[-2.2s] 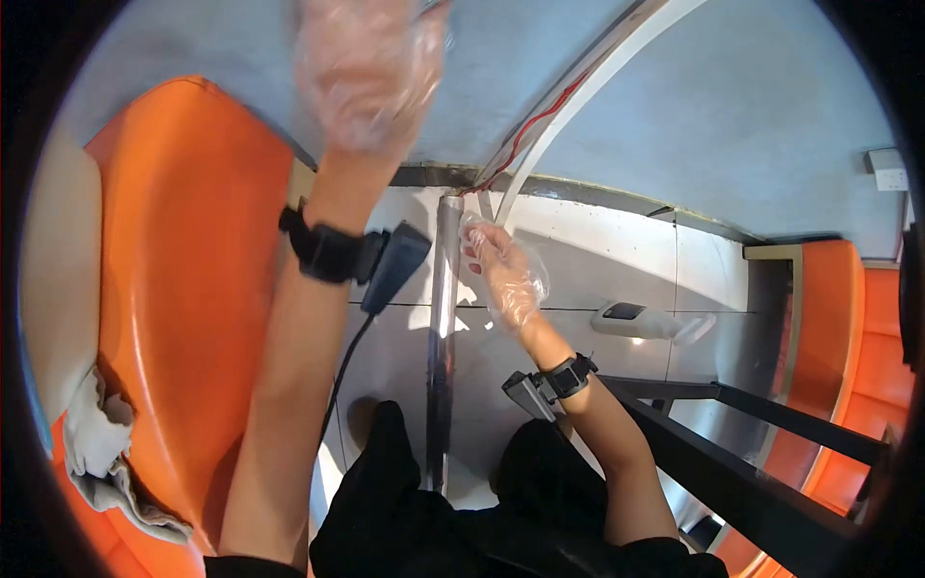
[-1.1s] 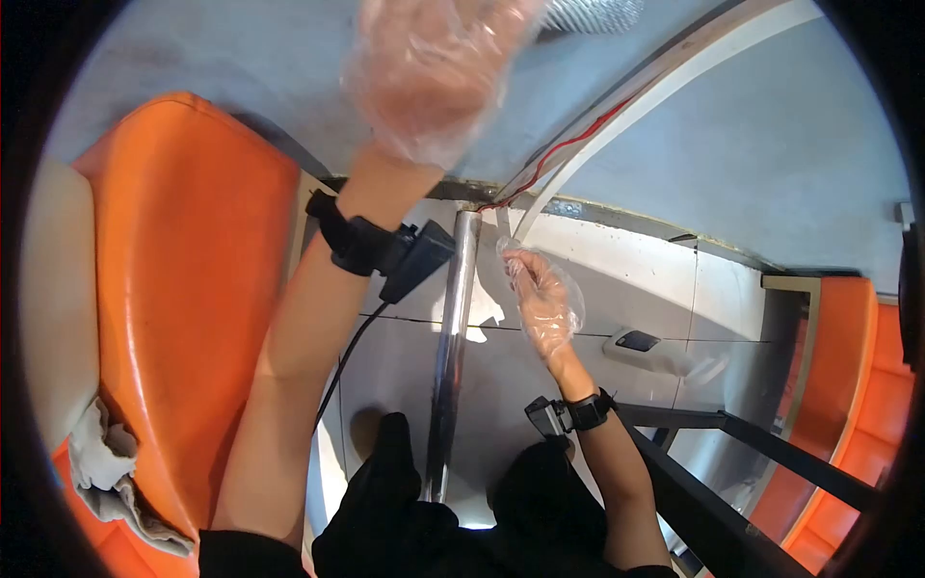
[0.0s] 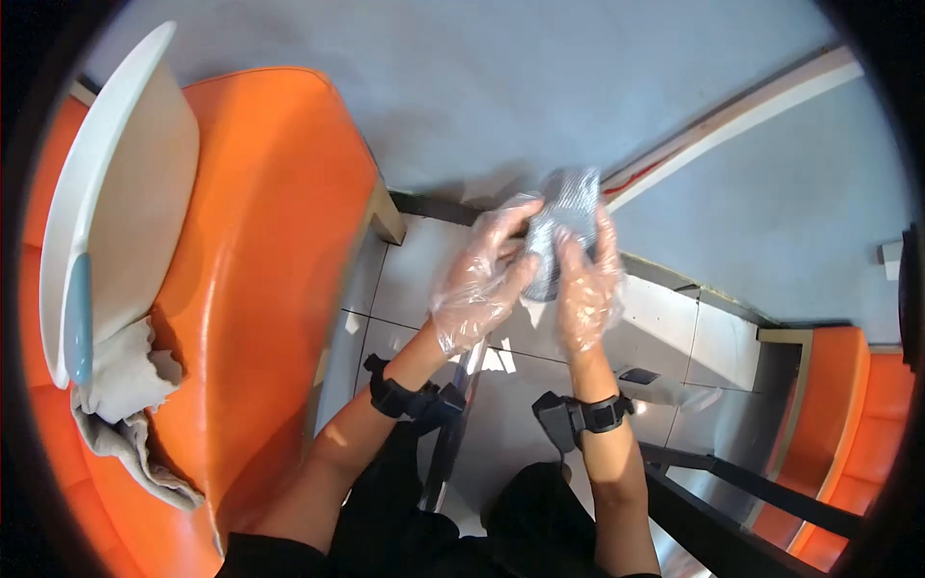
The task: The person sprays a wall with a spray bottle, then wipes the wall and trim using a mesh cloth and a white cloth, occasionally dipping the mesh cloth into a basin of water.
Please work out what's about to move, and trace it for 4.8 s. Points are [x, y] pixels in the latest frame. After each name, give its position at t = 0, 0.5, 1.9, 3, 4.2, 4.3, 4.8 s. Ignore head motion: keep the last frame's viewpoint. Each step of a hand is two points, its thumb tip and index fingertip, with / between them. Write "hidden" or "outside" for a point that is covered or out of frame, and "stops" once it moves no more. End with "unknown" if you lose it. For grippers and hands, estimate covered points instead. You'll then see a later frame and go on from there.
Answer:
silver mesh cloth: [564, 224] [408, 35] [421, 119] outside [654, 118] [721, 73] [641, 169]
left hand: [532, 256]/[532, 207] [427, 212]/[431, 196] [499, 277]/[502, 266] outside [626, 136]/[663, 117] [671, 99]/[711, 75] [633, 193]/[649, 156]
right hand: [567, 227]/[589, 199] [446, 80]/[429, 65] [453, 141]/[437, 130] [640, 199]/[632, 163] [683, 202]/[687, 170] [674, 198]/[678, 167] [644, 209]/[650, 186]

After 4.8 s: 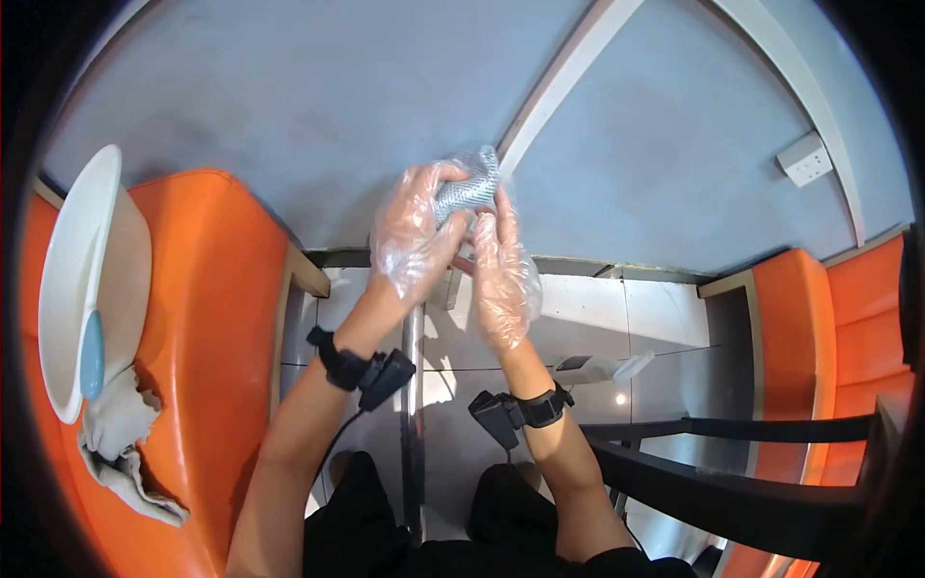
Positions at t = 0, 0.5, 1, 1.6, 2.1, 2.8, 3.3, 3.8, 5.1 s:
silver mesh cloth: [468, 188] [637, 91] [664, 175] [622, 197] [628, 134] [289, 66] [222, 44] [185, 32] [208, 55]
off-white cloth: [121, 441] [121, 441] [121, 441] [121, 441] [121, 441] [121, 441] [121, 441] [121, 441] [39, 360]
left hand: [460, 211]/[464, 176] [466, 217]/[467, 174] [458, 227]/[466, 195] [519, 280]/[533, 254] [346, 429]/[354, 405] outside/[349, 572] [194, 535]/[158, 487] unknown
right hand: [479, 220]/[492, 197] [608, 114]/[644, 97] [679, 164]/[697, 178] [640, 181]/[652, 191] [618, 107]/[663, 109] [294, 90]/[271, 38] [265, 66]/[205, 50] [229, 45]/[185, 41] [250, 99]/[198, 58]

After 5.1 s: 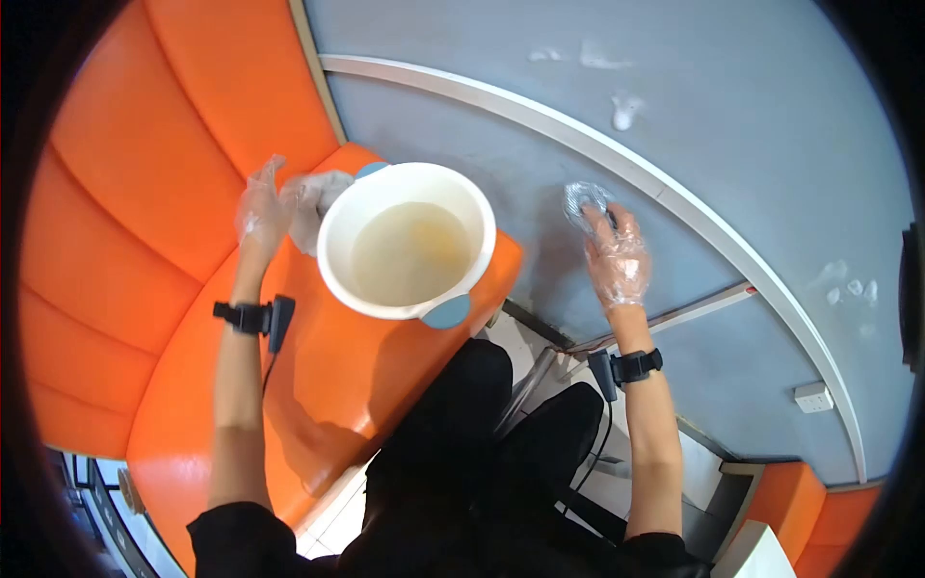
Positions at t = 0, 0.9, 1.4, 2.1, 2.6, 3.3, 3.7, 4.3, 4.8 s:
silver mesh cloth: [588, 204] [794, 253] [843, 303] [821, 266] [767, 261] [657, 301] [652, 290] [693, 283] [703, 296]
white basin with blue handles: [406, 241] [406, 241] [406, 241] [406, 241] [406, 241] [406, 241] [406, 241] [396, 238] [373, 220]
left hand: [292, 184]/[280, 159] [605, 280]/[627, 248] [705, 223]/[707, 210] [703, 223]/[705, 210] [701, 221]/[704, 210] [645, 310]/[647, 285] [604, 331]/[609, 297] [432, 275]/[468, 276] [394, 257]/[411, 249]
right hand: [593, 239]/[588, 207] [774, 259]/[796, 254] [840, 302]/[854, 316] [827, 273]/[841, 280] [767, 270]/[786, 262] [670, 295]/[671, 280] [654, 280]/[675, 275] [696, 280]/[716, 275] [705, 291]/[725, 287]

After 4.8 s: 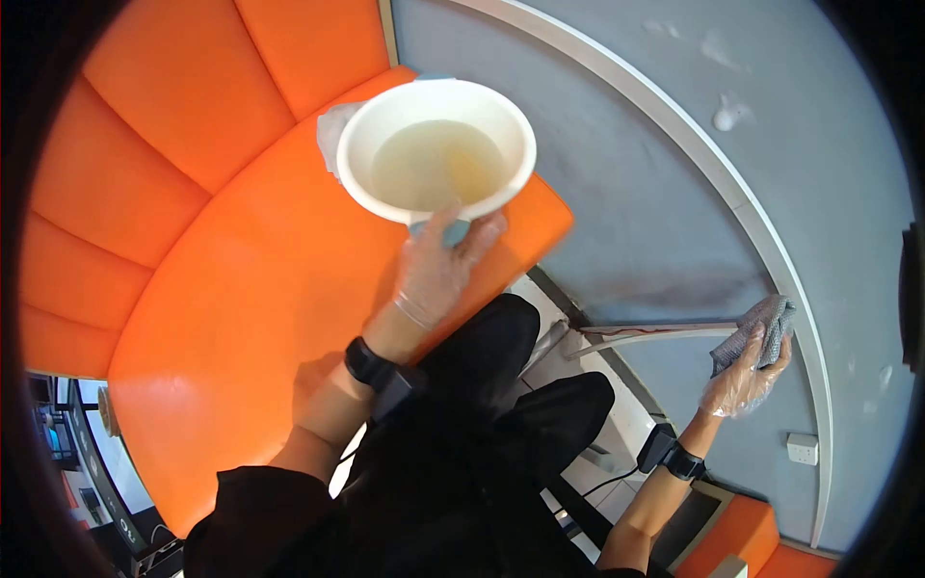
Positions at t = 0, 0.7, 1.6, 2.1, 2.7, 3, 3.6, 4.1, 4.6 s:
silver mesh cloth: [757, 332] [762, 319] [732, 211] [719, 158] [706, 143] [779, 263] [704, 128] outside outside
white basin with blue handles: [437, 153] [404, 142] stops
left hand: [451, 203]/[470, 197] [575, 237]/[600, 246] [590, 251]/[610, 259] [571, 231]/[592, 235] [572, 244]/[590, 244] [571, 237]/[591, 231] [690, 138]/[667, 91] [691, 19]/[732, 1] [693, 20]/[716, 6]
right hand: [762, 330]/[778, 331] [756, 321]/[781, 316] [728, 235]/[737, 213] [707, 198]/[719, 175] [694, 180]/[709, 158] [763, 268]/[780, 260] [771, 187]/[765, 167] [767, 200]/[775, 223] [767, 200]/[776, 225]

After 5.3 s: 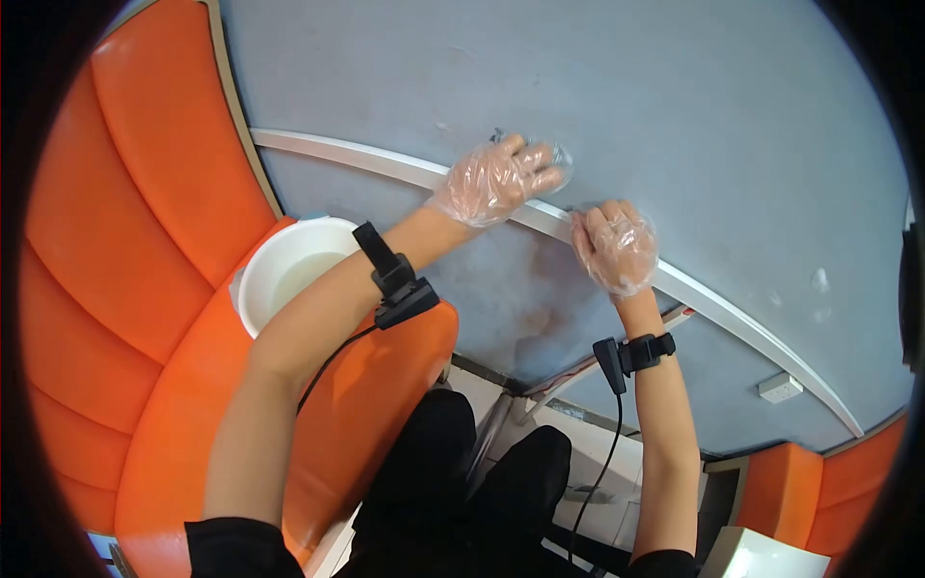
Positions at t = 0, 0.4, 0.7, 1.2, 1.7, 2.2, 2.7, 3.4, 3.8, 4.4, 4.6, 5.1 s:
silver mesh cloth: [538, 159] [508, 170] [455, 146] [221, 275] [222, 267] [220, 182] [484, 225] [597, 78] [593, 34] outside [576, 147] [531, 144]
off-white cloth: [234, 293] [234, 293] [234, 293] [234, 293] [239, 276] [276, 193] [598, 239] [731, 98] [732, 104] [727, 104] [687, 119] [646, 209]
left hand: [515, 178]/[551, 173] [502, 192]/[532, 182] [442, 158]/[464, 138] [229, 267]/[215, 259] [237, 271]/[223, 258] [243, 187]/[253, 147] [479, 205]/[476, 175] [559, 93]/[607, 85] [556, 5]/outside [563, 25]/outside [550, 158]/[601, 143] [498, 162]/[544, 129]
right hand: [581, 219]/[589, 224] [592, 207]/[586, 163] [604, 211]/[589, 168] [605, 206]/[583, 168] [604, 228]/[582, 194] [372, 263]/[428, 153] [586, 244]/[575, 231] [687, 116]/[738, 82] [690, 129]/[736, 96] [686, 137]/[727, 99] [669, 162]/[689, 120] [640, 242]/[643, 215]

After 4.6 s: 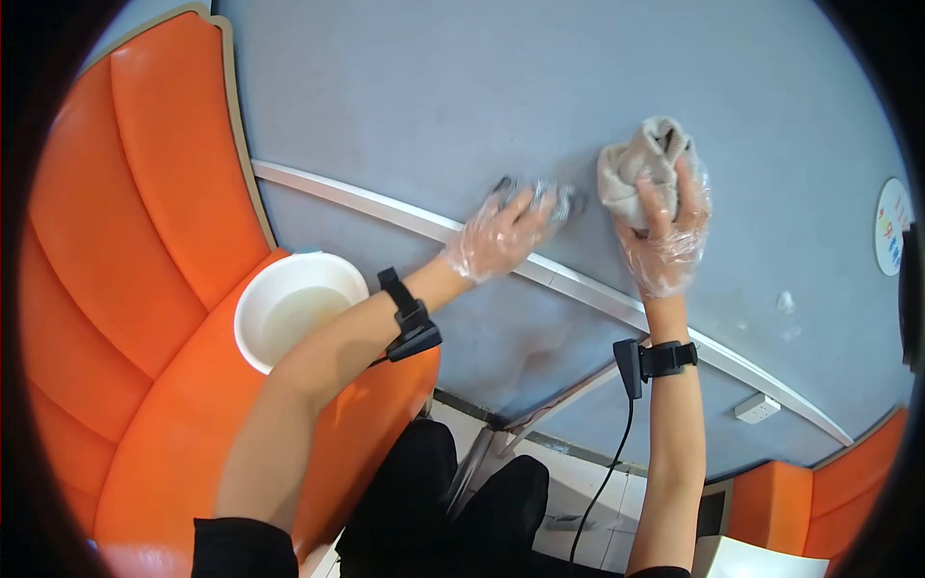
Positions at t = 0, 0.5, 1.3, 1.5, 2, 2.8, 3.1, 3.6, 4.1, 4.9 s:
silver mesh cloth: [542, 202] [499, 200] [418, 180] [417, 194] [420, 228] [425, 275] [433, 285] [437, 277] [474, 310] [469, 262]
off-white cloth: [646, 171] [608, 257] [605, 260] [604, 260] [608, 262] [608, 264] [610, 265] [610, 263] [578, 340] [596, 380]
left hand: [518, 212]/[565, 198] [470, 218]/[512, 186] [414, 212]/[431, 169] [431, 219]/[421, 188] [405, 212]/[400, 206] [426, 280]/[407, 263] [434, 286]/[420, 269] [444, 283]/[428, 267] [476, 314]/[466, 296] [480, 271]/[462, 255]
right hand: [629, 213]/[645, 175] [603, 287]/[603, 266] [595, 294]/[611, 265] [589, 296]/[610, 266] [590, 298]/[611, 267] [590, 299]/[608, 269] [590, 298]/[610, 268] [589, 297]/[610, 267] [558, 364]/[592, 342] [587, 395]/[608, 385]

